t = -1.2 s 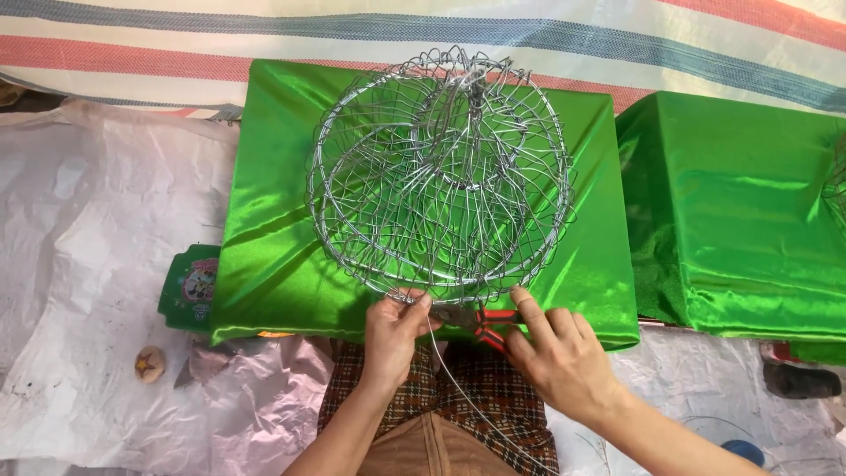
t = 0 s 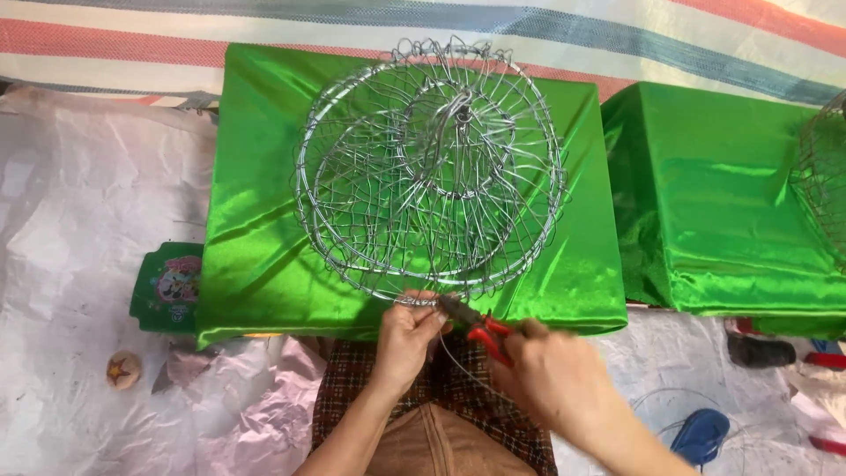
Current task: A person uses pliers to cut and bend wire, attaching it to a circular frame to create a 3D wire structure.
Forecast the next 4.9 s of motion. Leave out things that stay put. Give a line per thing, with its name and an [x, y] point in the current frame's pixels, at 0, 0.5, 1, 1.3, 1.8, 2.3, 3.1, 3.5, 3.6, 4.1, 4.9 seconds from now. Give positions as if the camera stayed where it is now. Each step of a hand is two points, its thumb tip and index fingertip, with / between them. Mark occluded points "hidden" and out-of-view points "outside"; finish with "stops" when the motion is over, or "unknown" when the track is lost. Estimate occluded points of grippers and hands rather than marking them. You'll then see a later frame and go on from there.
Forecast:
red-handled pliers: [477, 325] [480, 346] [464, 339] [462, 336] [470, 338] stops
left hand: [443, 315]/[442, 296] [435, 309]/[425, 287] [427, 309]/[424, 305] [425, 311]/[425, 302] [426, 312]/[424, 309] [427, 312]/[424, 309] [422, 309]/[423, 298] [424, 310]/[422, 300] [423, 309]/[422, 299] [424, 310]/[424, 299] [427, 314]/[425, 306]
right hand: [497, 357]/[520, 357] [478, 404]/[484, 400] [470, 392]/[466, 380] [466, 384]/[464, 373] [488, 390]/[474, 376] [479, 391]/[472, 380] [479, 393]/[474, 386] [479, 392]/[470, 385] [476, 394]/[468, 385] [480, 395]/[467, 381] [488, 394]/[472, 379]

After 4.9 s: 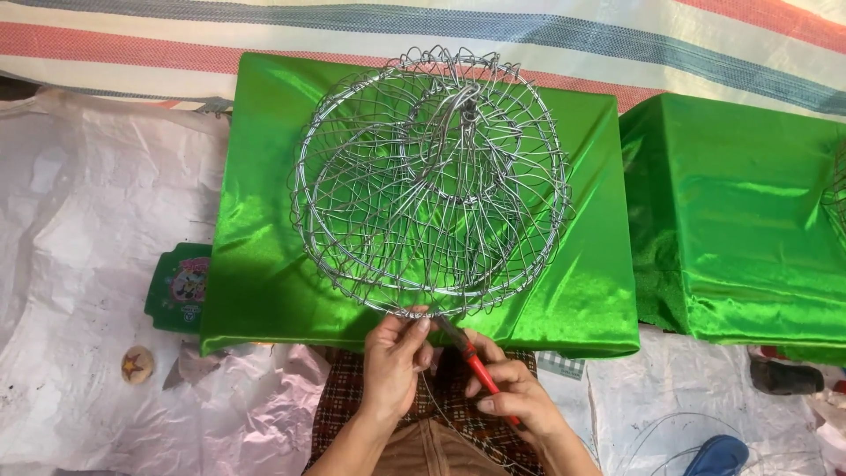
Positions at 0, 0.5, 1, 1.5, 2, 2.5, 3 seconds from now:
round silver wire basket frame: [431, 184] [431, 182] [436, 187] [428, 183] [451, 190] [442, 189] [447, 192]
red-handled pliers: [471, 356] [469, 349] [477, 354] [545, 308] [557, 255] [572, 266] [575, 229]
left hand: [426, 326]/[425, 318] [423, 324]/[422, 322] [438, 328]/[442, 307] [443, 321]/[451, 302] [381, 259]/[336, 185] [435, 154]/[428, 136] [460, 127]/[434, 135]
right hand: [483, 413]/[468, 397] [487, 391]/[477, 386] [481, 409]/[479, 406] [527, 349]/[538, 347] [543, 283]/[559, 280] [571, 304]/[586, 301] [577, 262]/[586, 262]

